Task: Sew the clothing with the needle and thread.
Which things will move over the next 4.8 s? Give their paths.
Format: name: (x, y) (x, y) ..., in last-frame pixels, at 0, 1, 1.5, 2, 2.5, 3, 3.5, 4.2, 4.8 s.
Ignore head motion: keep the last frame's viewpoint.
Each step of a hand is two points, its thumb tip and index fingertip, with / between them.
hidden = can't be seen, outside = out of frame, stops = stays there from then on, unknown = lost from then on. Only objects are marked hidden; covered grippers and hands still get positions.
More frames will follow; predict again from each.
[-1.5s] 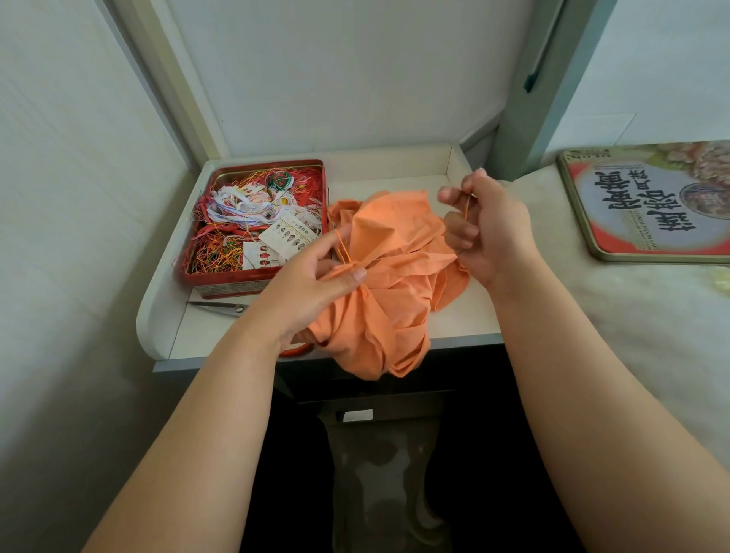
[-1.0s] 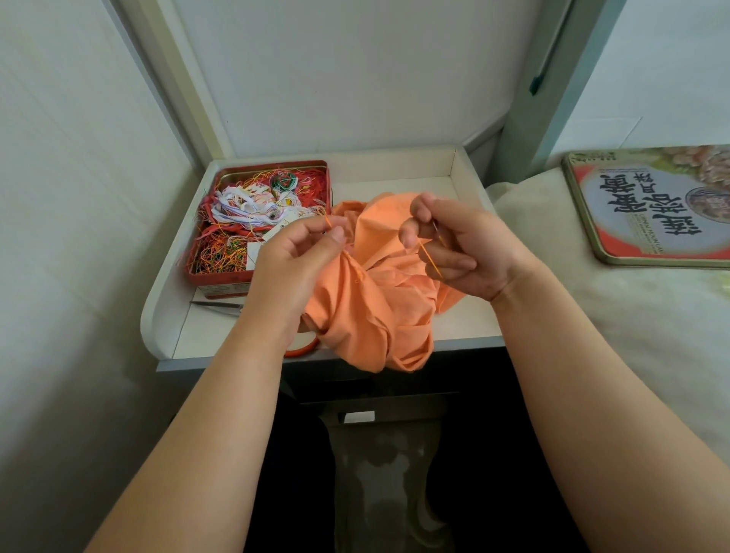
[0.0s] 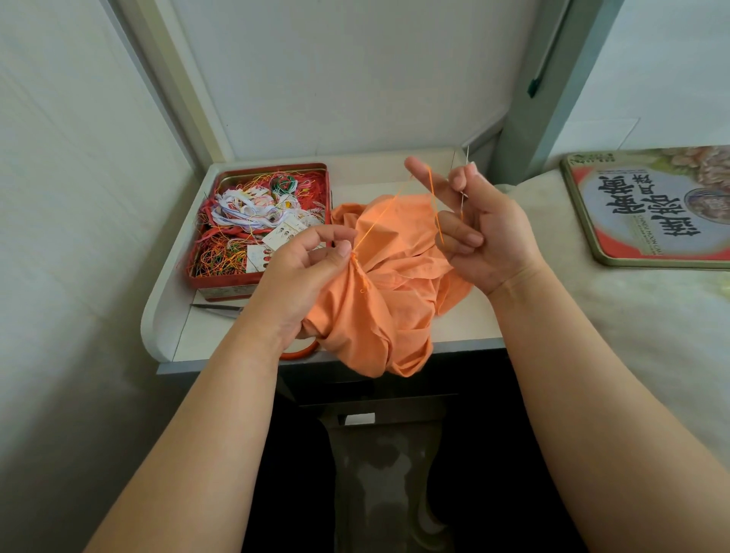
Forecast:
orange garment: (384, 285) (383, 286) (368, 287) (368, 289) (370, 289) (373, 288) (372, 290) (383, 289) (391, 292)
sewing needle with orange thread: (464, 180) (443, 193) (344, 264) (354, 271) (357, 268) (360, 266) (353, 263) (379, 239) (438, 200)
left hand: (357, 245)/(362, 236) (343, 249)/(353, 252) (332, 257)/(332, 243) (330, 259)/(336, 272) (329, 256)/(336, 266) (352, 261)/(353, 267) (345, 254)/(346, 256) (362, 258)/(369, 253) (381, 270)/(393, 283)
right hand: (462, 166)/(461, 189) (441, 189)/(429, 213) (340, 262)/(345, 280) (357, 266)/(364, 281) (362, 261)/(371, 276) (366, 260)/(375, 277) (350, 262)/(366, 289) (379, 219)/(391, 263) (434, 200)/(415, 219)

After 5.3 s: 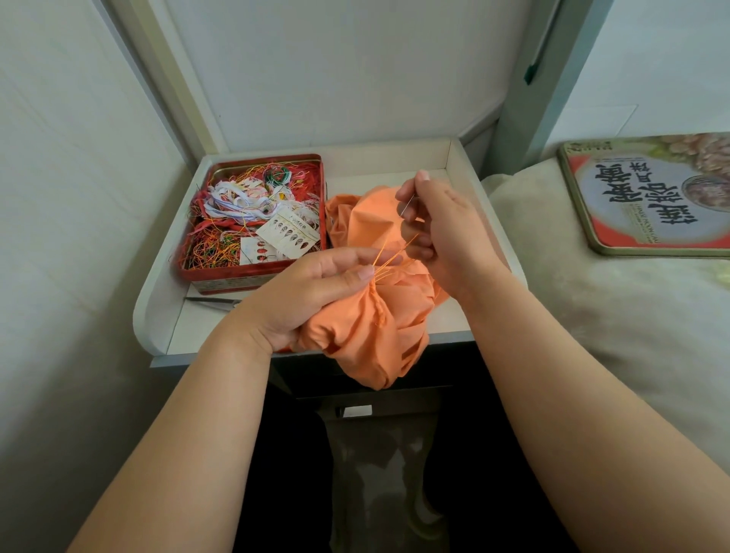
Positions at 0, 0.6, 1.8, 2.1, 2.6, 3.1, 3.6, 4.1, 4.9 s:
orange garment: (386, 285) (387, 284) (377, 280) (375, 279) (378, 280) (387, 279) (385, 278) (379, 279) (364, 285)
sewing needle with orange thread: (414, 194) (410, 208) (389, 229) (428, 174) (472, 172) (488, 167) (487, 171) (419, 193) (337, 264)
left hand: (379, 272)/(400, 264) (376, 278)/(388, 253) (323, 209)/(340, 198) (328, 215)/(337, 219) (340, 234)/(353, 239) (363, 257)/(372, 255) (354, 253)/(361, 253) (339, 242)/(354, 241) (335, 253)/(347, 235)
right hand: (418, 178)/(400, 199) (413, 177)/(400, 215) (389, 216)/(385, 251) (426, 166)/(414, 197) (473, 150)/(466, 170) (486, 151)/(481, 169) (489, 153)/(475, 175) (426, 179)/(403, 207) (340, 264)/(341, 278)

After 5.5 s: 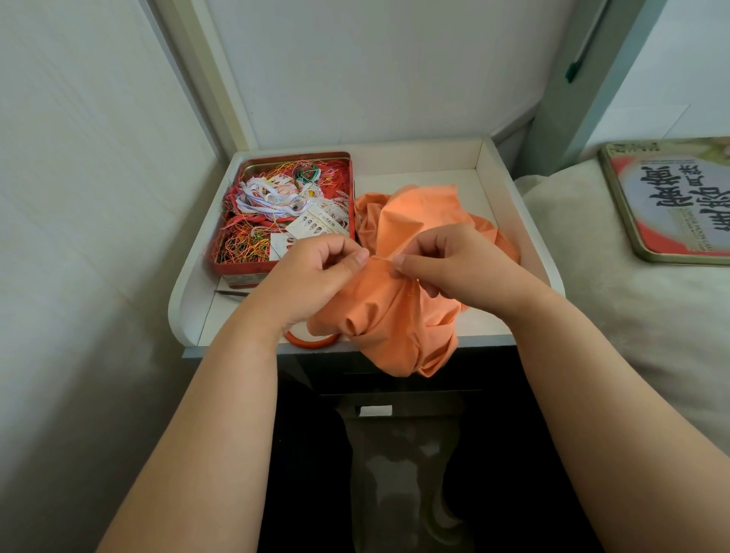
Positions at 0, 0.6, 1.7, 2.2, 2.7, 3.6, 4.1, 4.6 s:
orange garment: (395, 283) (398, 282) (406, 281) stops
sewing needle with orange thread: (392, 261) (386, 258) (402, 250) (412, 240) (478, 174) (488, 164) (446, 207) (462, 195)
left hand: (367, 251)/(374, 263) (375, 248)/(378, 262) (396, 252)/(404, 253) (404, 264)/(411, 268) (407, 272)/(422, 258) (383, 255)/(382, 197) (386, 252)/(392, 244) (394, 267)/(397, 253)
right hand: (392, 258)/(403, 279) (394, 253)/(406, 266) (401, 247)/(411, 277) (405, 238)/(405, 271) (472, 178)/(453, 207) (486, 165)/(473, 192) (444, 197)/(441, 229) (460, 184)/(456, 209)

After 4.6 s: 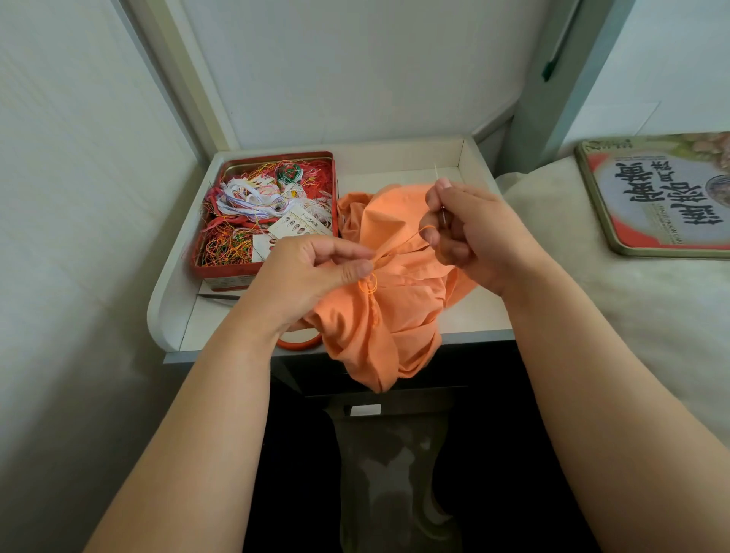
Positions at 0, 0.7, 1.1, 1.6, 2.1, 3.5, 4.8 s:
sewing needle with orange thread: (440, 194) (478, 160) (441, 197) (351, 260) (377, 223) (372, 249) (384, 243)
left hand: (375, 267)/(377, 252) (383, 294)/(382, 292) (374, 270)/(374, 271) (351, 246)/(358, 241) (382, 266)/(357, 287) (350, 241)/(353, 245) (370, 239)/(376, 235)
right hand: (438, 183)/(435, 207) (474, 161)/(469, 179) (448, 191)/(433, 216) (349, 265)/(359, 278) (376, 225)/(373, 240) (382, 248)/(387, 266) (374, 218)/(370, 264)

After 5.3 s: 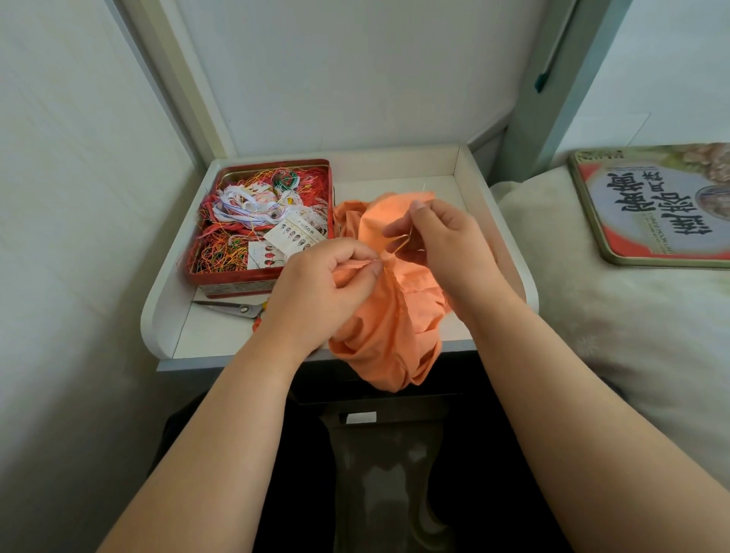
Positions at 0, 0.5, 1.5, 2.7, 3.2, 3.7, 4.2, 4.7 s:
orange garment: (395, 290) (394, 289) (395, 294) (388, 286) (394, 286) (393, 286) (389, 289) (378, 291)
sewing needle with orange thread: (419, 203) (403, 219) (425, 179) (453, 174) (492, 159) (504, 159) (360, 257) (361, 270)
left hand: (375, 265)/(385, 264) (378, 261)/(376, 259) (404, 289)/(419, 296) (353, 242)/(349, 239) (353, 254)/(359, 240) (356, 255)/(361, 252) (352, 254)/(343, 252) (341, 258)/(345, 276)
right hand: (414, 207)/(394, 233) (402, 215)/(396, 245) (420, 183)/(406, 220) (454, 172)/(445, 206) (485, 166)/(476, 187) (493, 172)/(487, 187) (361, 252)/(369, 286) (362, 267)/(370, 297)

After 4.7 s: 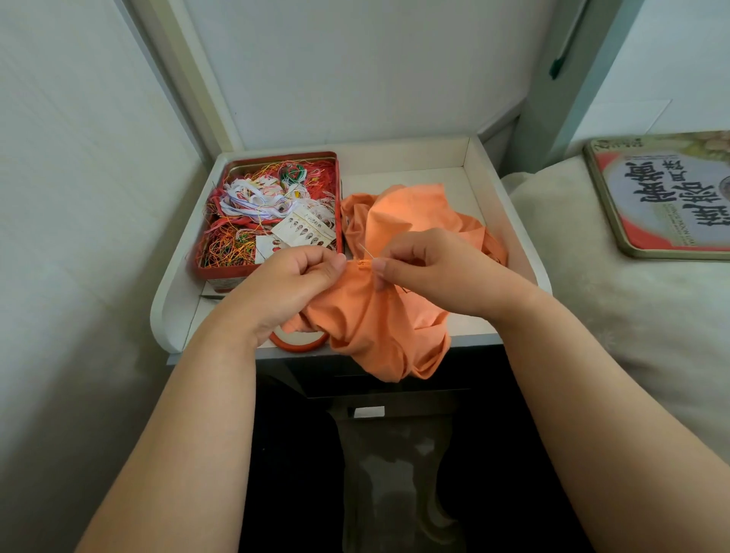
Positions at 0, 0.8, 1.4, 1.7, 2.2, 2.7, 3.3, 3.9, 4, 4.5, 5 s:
orange garment: (388, 285) (392, 289) (395, 284) (393, 285) (396, 283) (402, 285) (405, 288) (407, 288) (406, 288) (405, 291) (401, 285)
sewing needle with orange thread: (371, 263) (365, 272) (372, 255) (367, 261) (371, 254) (388, 226) (402, 229) (452, 208) (450, 209) (448, 205) (460, 201)
left hand: (350, 251)/(354, 270) (349, 249)/(353, 258) (369, 254)/(370, 254) (356, 244)/(367, 248) (365, 246)/(378, 244) (375, 256)/(387, 257) (378, 262)/(388, 273) (387, 275)/(401, 254) (384, 280)/(409, 267) (390, 292)/(429, 285) (369, 250)/(388, 203)
right hand: (372, 260)/(379, 291) (370, 280)/(381, 302) (374, 250)/(381, 283) (364, 263)/(368, 299) (367, 258)/(365, 286) (387, 212)/(382, 254) (400, 219)/(400, 245) (449, 195)/(444, 212) (448, 198)/(441, 213) (449, 192)/(436, 215) (456, 192)/(462, 198)

